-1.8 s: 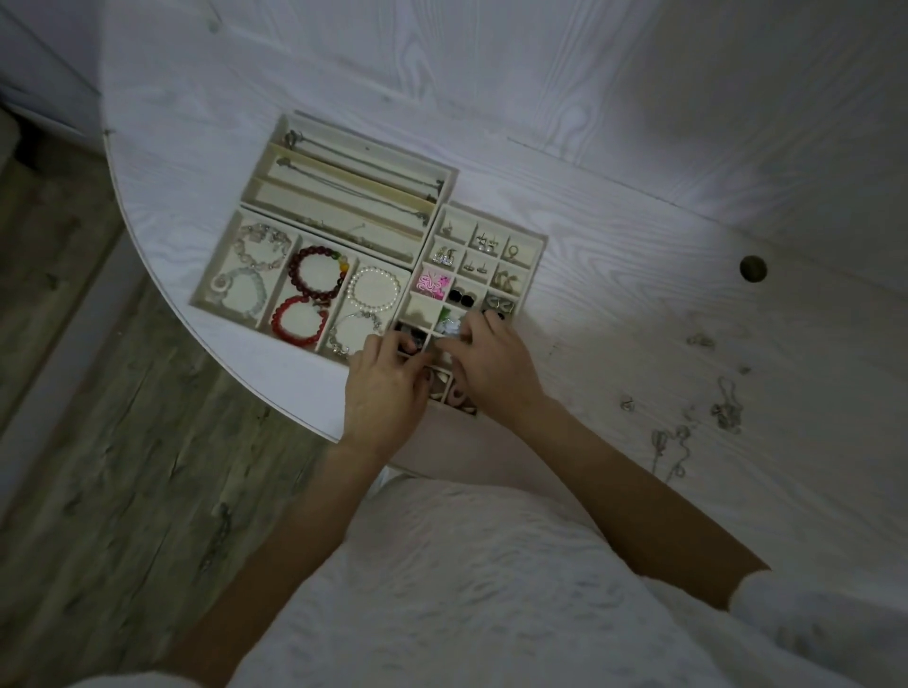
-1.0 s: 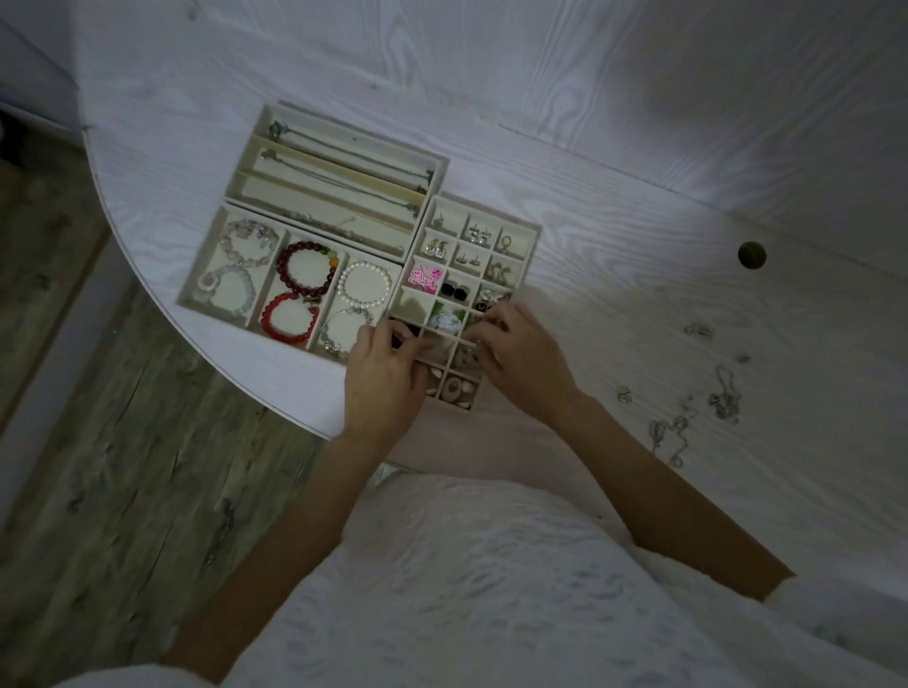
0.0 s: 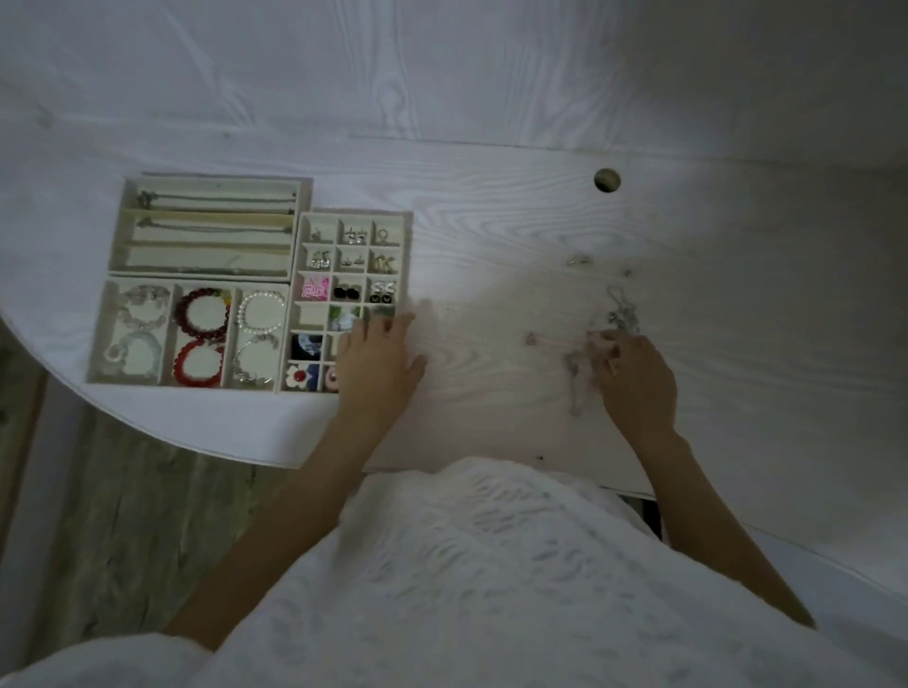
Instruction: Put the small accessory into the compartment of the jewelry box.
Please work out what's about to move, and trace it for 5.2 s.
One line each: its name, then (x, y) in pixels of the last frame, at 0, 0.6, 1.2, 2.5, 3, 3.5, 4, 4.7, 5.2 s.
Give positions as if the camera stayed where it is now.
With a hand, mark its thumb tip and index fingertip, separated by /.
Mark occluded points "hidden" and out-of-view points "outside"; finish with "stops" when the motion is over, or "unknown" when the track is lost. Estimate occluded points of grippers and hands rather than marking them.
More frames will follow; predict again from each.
small pale earring: hidden (587, 325) (496, 290) (333, 326) (341, 348) (334, 349) (335, 352) hidden hidden
left hand: (417, 355)/(404, 319) (383, 354)/(388, 322) (387, 358)/(388, 330) (320, 384)/(309, 369) (333, 375)/(333, 353) (308, 373)/(317, 346) (327, 377)/(329, 352) stops
right hand: (597, 350)/(603, 338) (580, 324)/(578, 309) (509, 287)/(513, 287) (339, 321)/(345, 321) (369, 346)/(358, 338) (360, 345)/(356, 339) (363, 345)/(356, 343) (357, 346)/(356, 346) (347, 343)/(354, 333)

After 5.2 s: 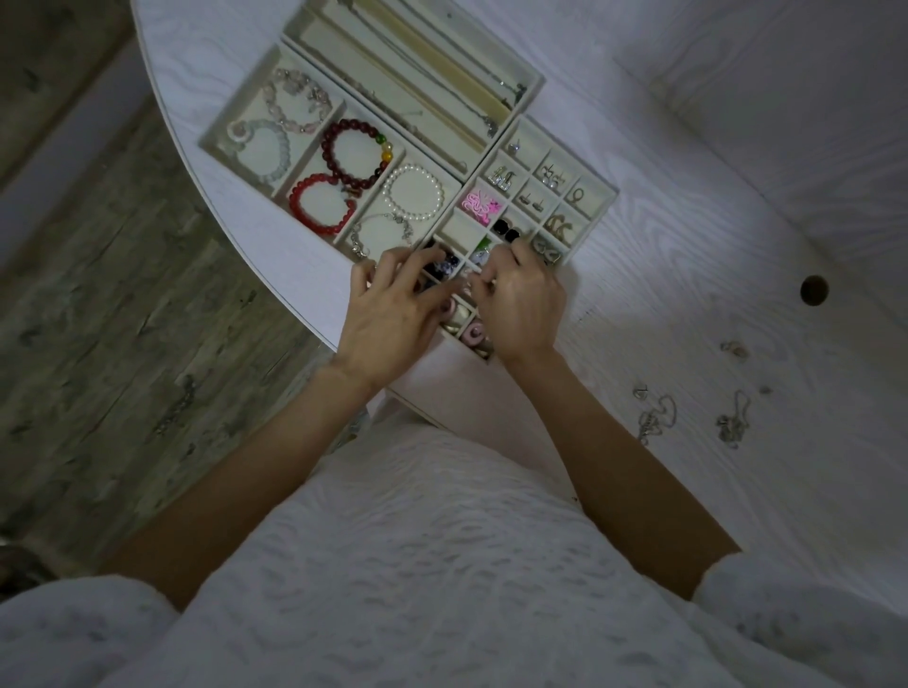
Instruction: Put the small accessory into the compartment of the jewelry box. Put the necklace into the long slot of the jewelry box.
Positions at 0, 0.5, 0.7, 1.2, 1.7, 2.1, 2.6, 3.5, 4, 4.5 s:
silver beaded chain necklace: (657, 417) (657, 417) (657, 417) (616, 404) (617, 409) (707, 415) (725, 359) (406, 68) (387, 95) (386, 101)
left hand: (441, 300)/(452, 278) (507, 353)/(505, 331) (517, 363)/(531, 318) (498, 329)/(517, 306) (614, 393)/(617, 368) (677, 434)/(685, 424) (628, 365)/(639, 357) (329, 25)/(336, 19) (317, 27)/(315, 28) (312, 54)/(311, 38)
right hand: (474, 281)/(492, 278) (621, 361)/(617, 353) (652, 433)/(676, 424) (640, 413)/(642, 403) (653, 401)/(650, 398) (747, 405)/(740, 408) (831, 350)/(840, 335) (502, 121)/(500, 123) (469, 151)/(470, 146) (475, 186)/(472, 177)

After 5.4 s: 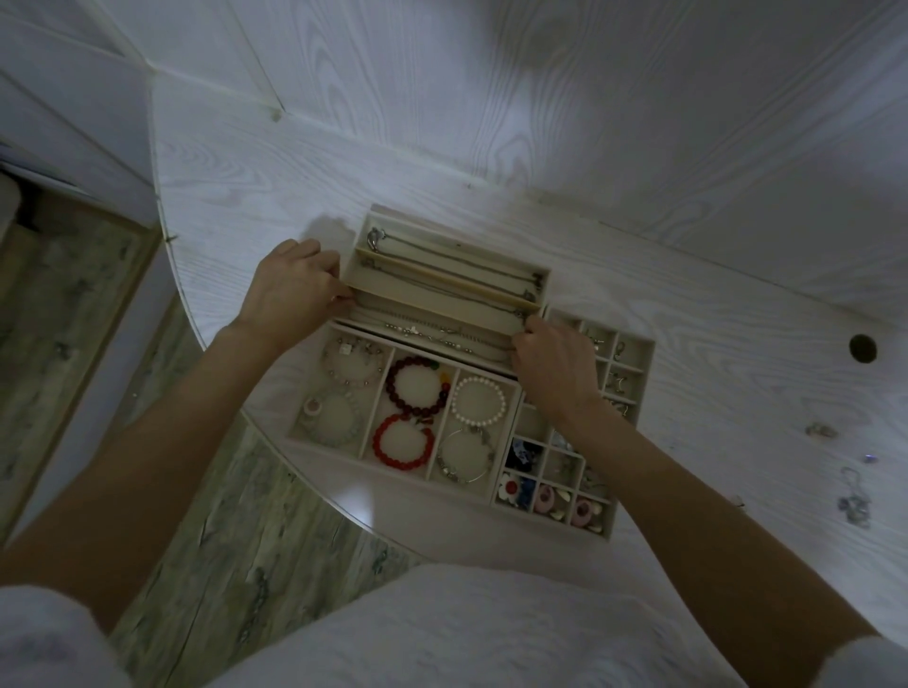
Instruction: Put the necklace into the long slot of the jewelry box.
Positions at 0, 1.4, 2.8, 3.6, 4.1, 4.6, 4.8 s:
thin silver chain necklace: (854, 502) (852, 499) outside (530, 380) (450, 292) stops
left hand: (344, 310)/(342, 301) (837, 534)/(843, 533) (868, 557)/(871, 569) (425, 378)/(429, 362) (362, 280)/(364, 271) (362, 289)/(363, 274) (366, 292)/(369, 277)
right hand: (528, 379)/(530, 382) (863, 488)/(853, 478) outside (631, 393)/(634, 390) (541, 323)/(546, 320) (523, 311)/(521, 308) (518, 305)/(515, 308)

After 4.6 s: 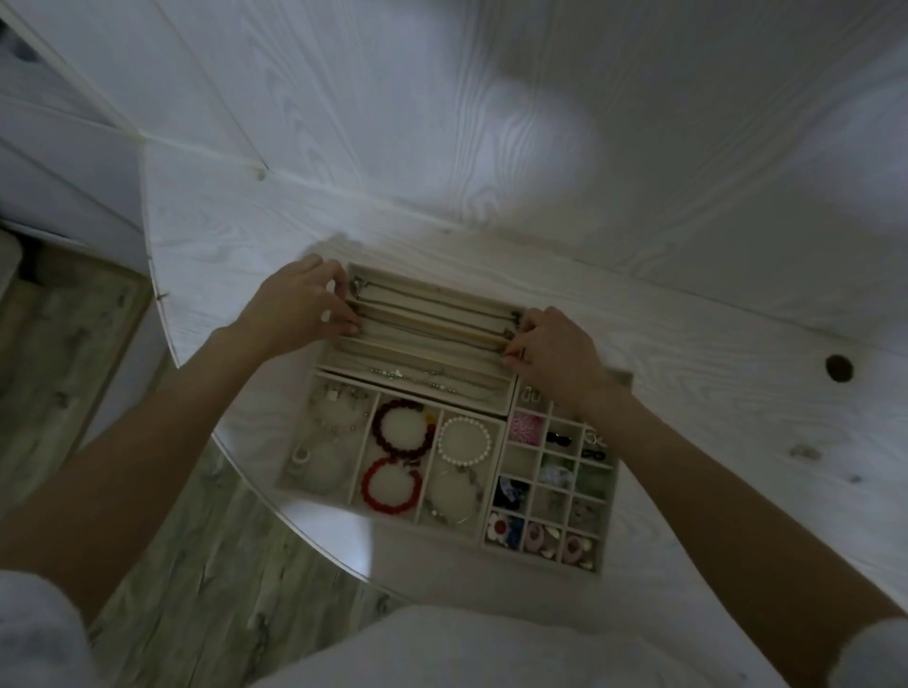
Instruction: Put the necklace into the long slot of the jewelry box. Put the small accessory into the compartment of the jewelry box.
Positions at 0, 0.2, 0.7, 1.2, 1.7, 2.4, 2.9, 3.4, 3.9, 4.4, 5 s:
triangular silver earring: (799, 451) (799, 451) (799, 451) (799, 451) (799, 451) (799, 451) (799, 451) (799, 451) (799, 451) (661, 466) (638, 428)
left hand: (346, 336)/(347, 322) (351, 339)/(353, 325) (345, 339)/(350, 328) (342, 340)/(348, 331) (524, 406)/(530, 397) (819, 463)/(816, 437) (765, 513)/(770, 481) (662, 520)/(662, 493) (508, 497)/(492, 472) (501, 497)/(491, 472) (495, 482)/(486, 462)
right hand: (503, 350)/(502, 347) (498, 344)/(496, 347) (489, 345)/(485, 349) (497, 344)/(492, 355) (667, 459)/(658, 453) (854, 501)/(846, 473) (816, 477)/(821, 473) (786, 462)/(775, 463) (720, 446)/(710, 445) (683, 480)/(676, 479) (652, 440)/(644, 436)

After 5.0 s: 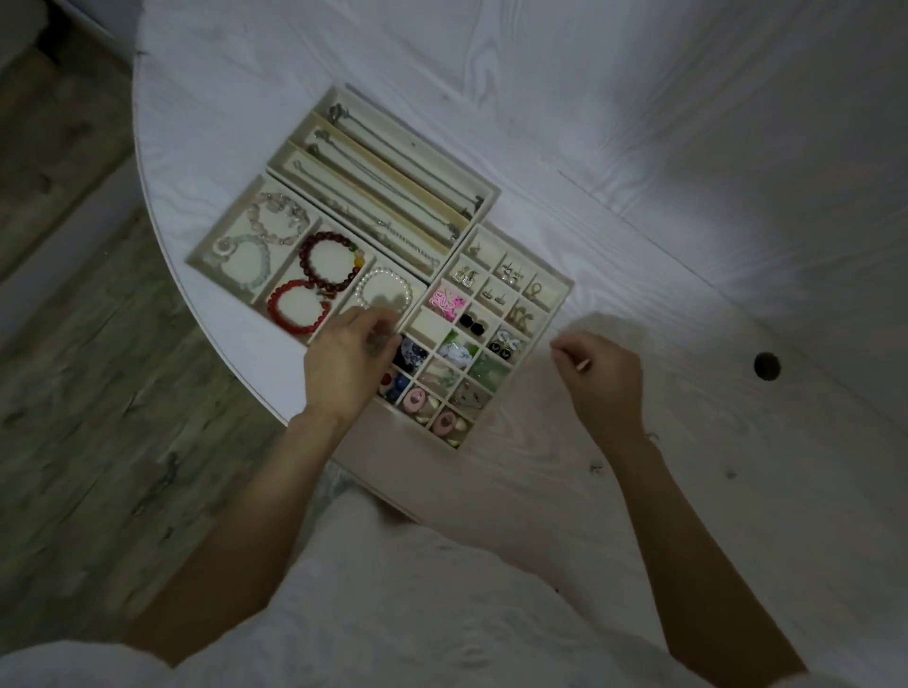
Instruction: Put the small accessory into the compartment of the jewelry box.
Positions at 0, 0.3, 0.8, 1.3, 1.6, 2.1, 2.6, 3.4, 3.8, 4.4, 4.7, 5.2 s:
triangular silver earring: (553, 345) (494, 323) (422, 315) (426, 325) (417, 320) stops
triangular silver earring: (596, 467) (596, 467) (596, 467) (596, 467) (596, 467) (596, 467) (577, 443) (547, 405) (544, 406) (471, 347) (437, 327) (433, 328)
right hand: (557, 350)/(552, 345) (497, 320)/(494, 314) (429, 320)/(431, 322) (436, 325)/(436, 327) (429, 317)/(429, 321) (425, 316)/(434, 318) (596, 463)/(627, 462) (539, 416)/(544, 402) (551, 412)/(548, 415) (474, 350)/(477, 336) (441, 327)/(433, 319) (436, 330)/(438, 330)

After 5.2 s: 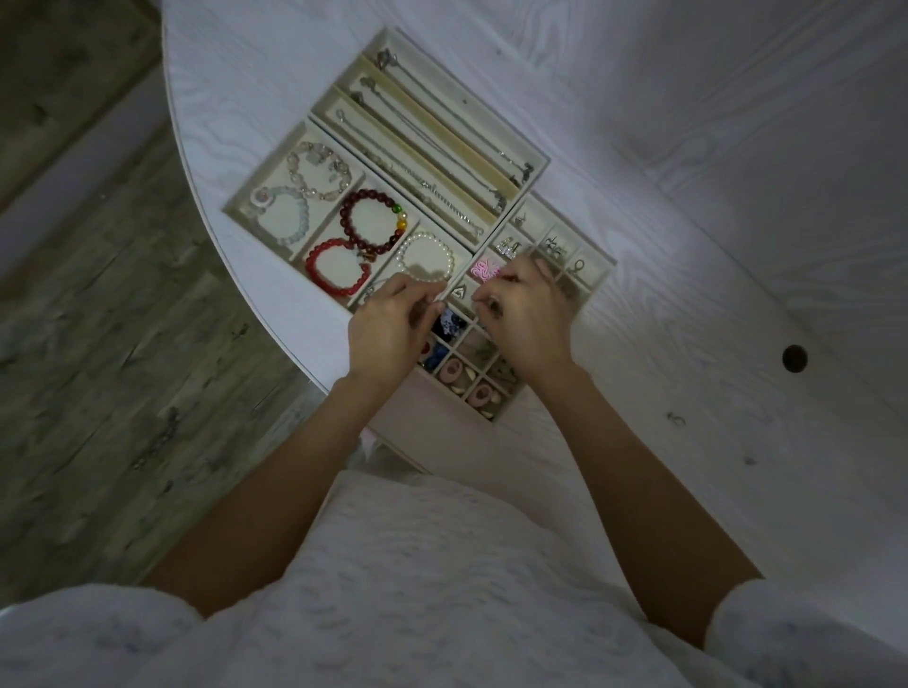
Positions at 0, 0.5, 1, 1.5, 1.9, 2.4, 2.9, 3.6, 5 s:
small metal ring: (675, 418) (675, 418) (675, 418) (675, 418) (675, 418) (639, 406) (603, 394) (589, 385) (583, 271)
right hand: (479, 301)/(480, 301) (466, 306)/(470, 303) (473, 296)/(471, 302) (483, 293)/(484, 299) (479, 298)/(482, 298) (624, 362)/(621, 351) (605, 403)/(604, 398) (594, 388)/(593, 386) (633, 260)/(622, 249)

